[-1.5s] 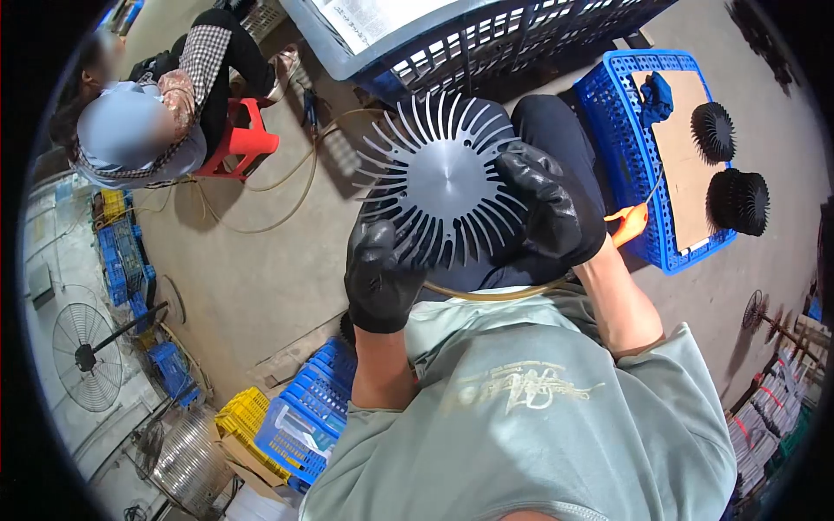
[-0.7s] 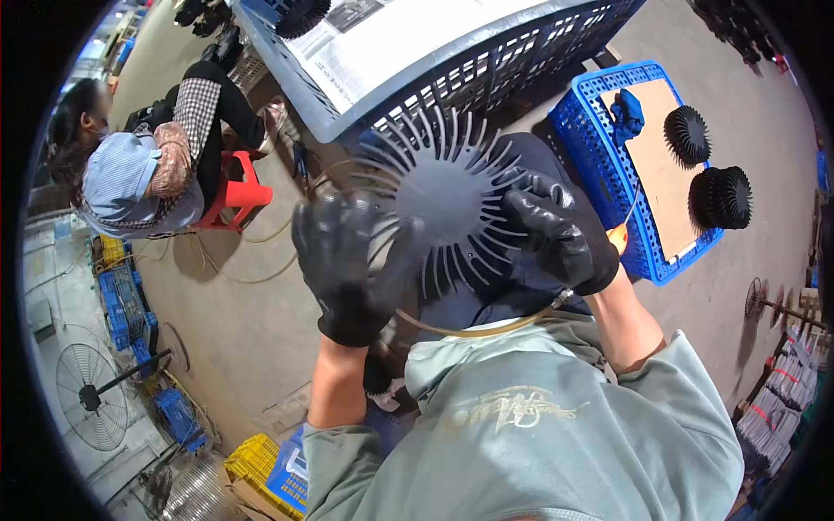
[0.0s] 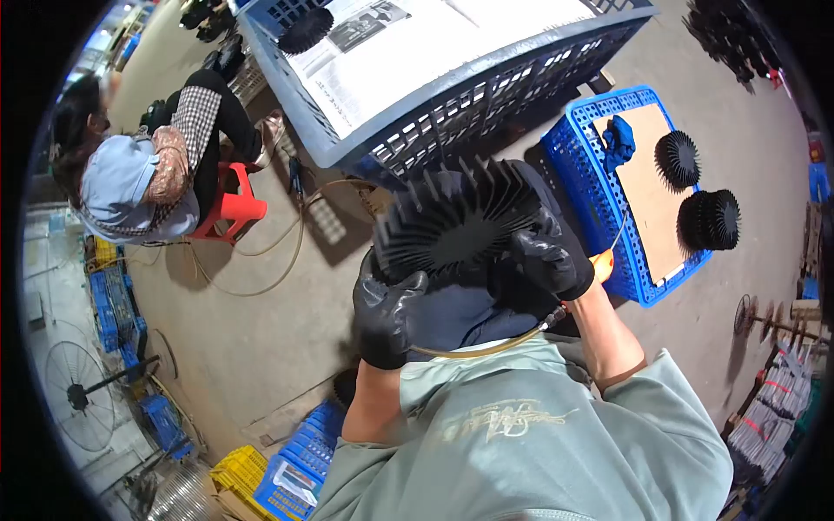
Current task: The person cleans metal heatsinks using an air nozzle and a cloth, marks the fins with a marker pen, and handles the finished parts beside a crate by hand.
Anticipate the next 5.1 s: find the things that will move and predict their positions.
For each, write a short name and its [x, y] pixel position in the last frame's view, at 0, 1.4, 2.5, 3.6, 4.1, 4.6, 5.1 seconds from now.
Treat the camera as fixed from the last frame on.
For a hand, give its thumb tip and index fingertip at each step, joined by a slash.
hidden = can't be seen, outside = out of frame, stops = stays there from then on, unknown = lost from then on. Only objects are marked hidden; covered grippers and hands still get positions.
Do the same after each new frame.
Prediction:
black round finned heatsink: [459, 224] [476, 211] [485, 231] [489, 243] [516, 315] [519, 299] [520, 306]
left hand: [419, 276]/[405, 236] [415, 242]/[436, 233] [469, 269]/[454, 232] [465, 270]/[458, 233] [478, 321]/[505, 261] [498, 302]/[492, 242] [457, 262]/[469, 232]
right hand: [517, 241]/[498, 197] [539, 236]/[529, 200] [587, 285]/[573, 266] [606, 264]/[589, 243] [552, 275]/[513, 277] [550, 283]/[526, 266] [549, 288]/[526, 271]

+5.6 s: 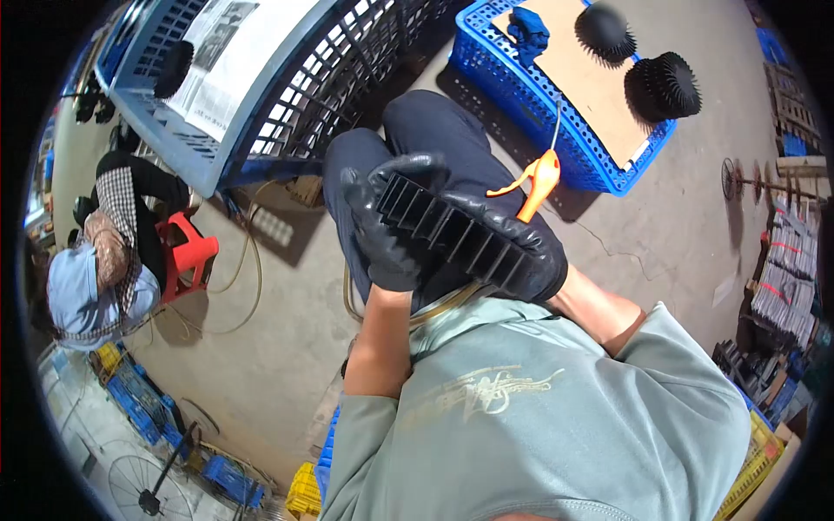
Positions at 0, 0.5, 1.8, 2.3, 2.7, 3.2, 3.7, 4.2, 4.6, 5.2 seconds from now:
black round finned heatsink: [453, 232] [420, 236] [453, 257] [448, 264] [421, 251] [423, 244] [431, 242] stops
white marker pen: hidden hidden [463, 115] [459, 103] [535, 143] [511, 205] [500, 206] [506, 213] stops
white marker cap: hidden hidden [442, 163] [435, 168] [373, 168] stops
left hand: [346, 180]/[415, 160] [388, 151]/[423, 155] [427, 168]/[454, 184] [427, 181]/[447, 201] [368, 182]/[393, 190] [364, 191]/[385, 187] [384, 184]/[398, 192] stops
right hand: [507, 237]/[467, 209] [627, 150]/[625, 145] [459, 164]/[445, 129] [460, 139]/[453, 123] [522, 163]/[514, 132] [464, 215]/[468, 192] [453, 221]/[459, 196] [460, 229]/[456, 213] stops

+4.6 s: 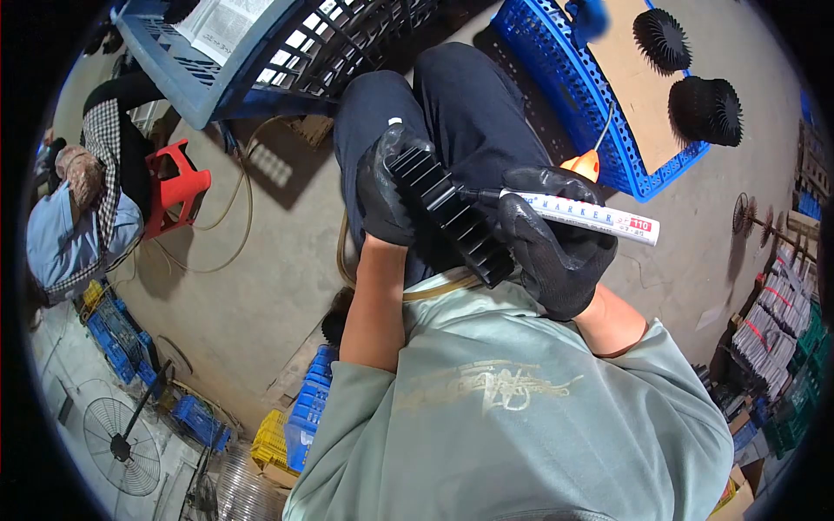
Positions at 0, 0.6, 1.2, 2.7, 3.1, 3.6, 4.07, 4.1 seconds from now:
white marker pen: [563, 211] [562, 215] [566, 215] [557, 238] [575, 239] [583, 214] [560, 203] [558, 203]
left hand: [410, 139]/[423, 153] [411, 141]/[423, 154] [413, 141]/[423, 154] [414, 141]/[425, 155] [409, 142]/[421, 155] [415, 153]/[427, 156] [417, 161]/[423, 139] [417, 161]/[424, 139]
right hand: [502, 214]/[509, 193] [502, 216]/[509, 198] [501, 216]/[513, 192] [510, 227]/[511, 209] [517, 228]/[517, 212] [527, 216]/[539, 181] [490, 224]/[493, 183] [490, 224]/[489, 186]

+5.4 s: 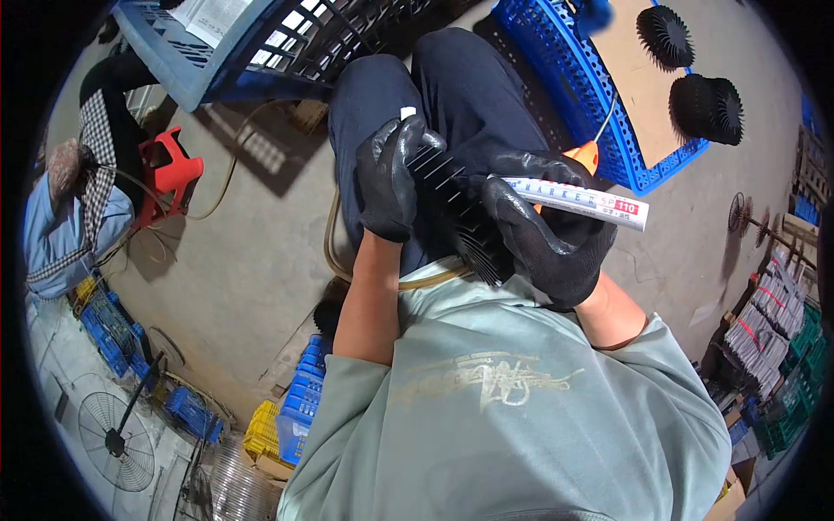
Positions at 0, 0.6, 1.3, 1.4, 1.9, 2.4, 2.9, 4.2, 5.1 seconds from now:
black round finned heatsink: [459, 212] [447, 216] [440, 219] [442, 219] [440, 221] [441, 223] [441, 222] [424, 228] [407, 247]
white marker pen: [558, 195] [586, 183] [557, 195] [554, 197] [555, 197] [554, 200] [550, 200] [554, 200] [461, 184]
white marker cap: [408, 113] [395, 114] [392, 114] [393, 114] [392, 115] [392, 116] [392, 116] [383, 117] [387, 128]
left hand: [411, 149]/[418, 124] [398, 130]/[419, 145] [404, 143]/[412, 143] [399, 137]/[416, 145] [403, 141]/[415, 147] [390, 135]/[416, 150] [383, 130]/[419, 145] [388, 143]/[413, 144] [381, 157]/[408, 154]
right hand: [491, 206]/[496, 172] [530, 182]/[542, 156] [491, 215]/[490, 183] [489, 212]/[488, 179] [491, 209]/[501, 174] [489, 219]/[487, 186] [489, 220]/[484, 181] [488, 214]/[491, 181] [417, 201]/[404, 178]

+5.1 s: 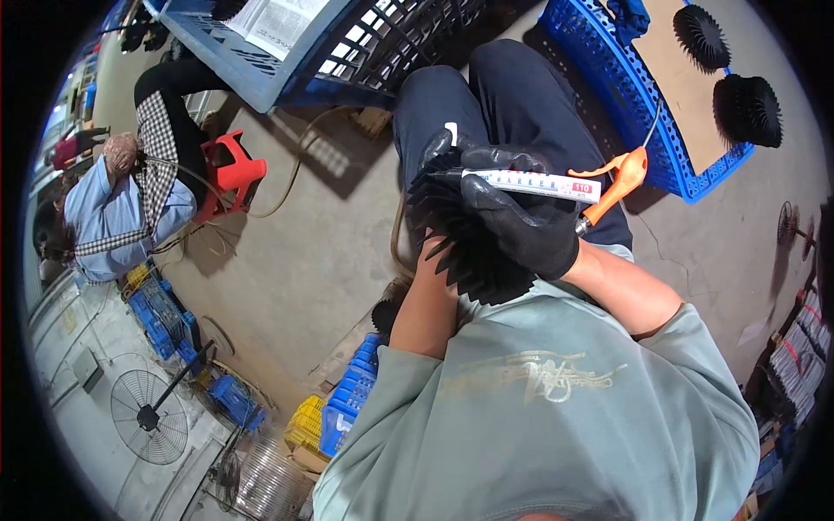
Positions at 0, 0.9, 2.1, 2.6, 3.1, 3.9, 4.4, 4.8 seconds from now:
black round finned heatsink: [469, 241] [471, 231] [440, 290] [463, 294] [440, 261] [411, 232] [417, 223] [408, 175]
white marker pen: [519, 182] [520, 197] [524, 102] [533, 122] [657, 87] [717, 166] hidden hidden
white marker cap: [451, 132] [450, 134] [459, 204] [493, 187] [598, 91] hidden hidden hidden
left hand: [446, 158]/[470, 156] [459, 191]/[482, 191] [455, 201]/[481, 200] [485, 196]/[499, 214] [486, 224]/[501, 219] [447, 297]/[445, 273] [358, 141]/[394, 136] [307, 140]/[337, 136]
right hand: [479, 198]/[468, 176] [484, 201]/[475, 179] [493, 173]/[476, 137] [506, 157]/[507, 160] [639, 112]/[641, 80] [718, 164]/[718, 178] [726, 157]/[733, 165] [598, 248]/[613, 126]

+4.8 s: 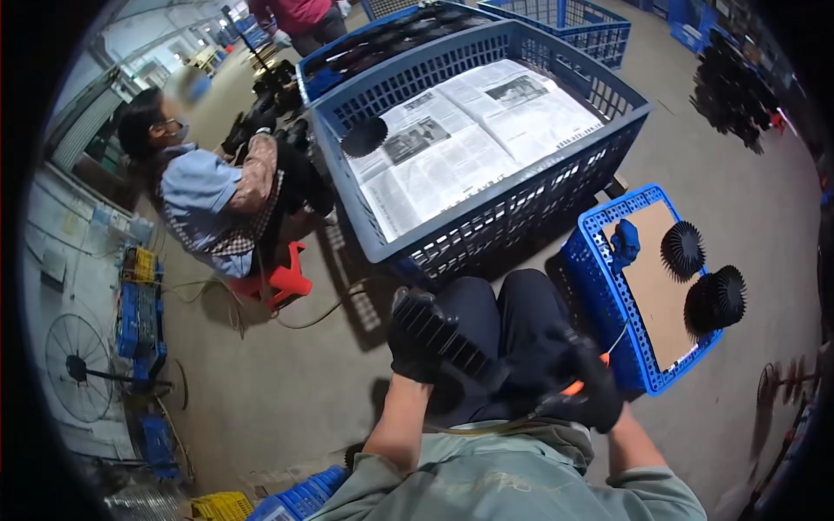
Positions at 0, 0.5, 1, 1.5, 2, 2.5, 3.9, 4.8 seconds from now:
black round finned heatsink: [451, 343] [449, 333] [473, 306] [446, 292] [427, 280] [420, 280] [422, 280] [430, 242]
orange air blow gun: [586, 375] [586, 375] [586, 375] [586, 375] [586, 375] [586, 375] [586, 375] [584, 305]
left hand: [399, 297]/[421, 304] [402, 321]/[413, 303] [394, 335]/[424, 313] [407, 328]/[423, 306] [395, 322]/[405, 299] [388, 323]/[402, 303] [386, 320]/[400, 299] [369, 242]/[413, 199]
right hand: [550, 396]/[566, 331] [491, 341]/[492, 316] [518, 351]/[512, 321] [520, 317]/[528, 283] [473, 374]/[486, 312] [465, 367]/[473, 308] [601, 357]/[607, 357] [571, 311]/[579, 281]

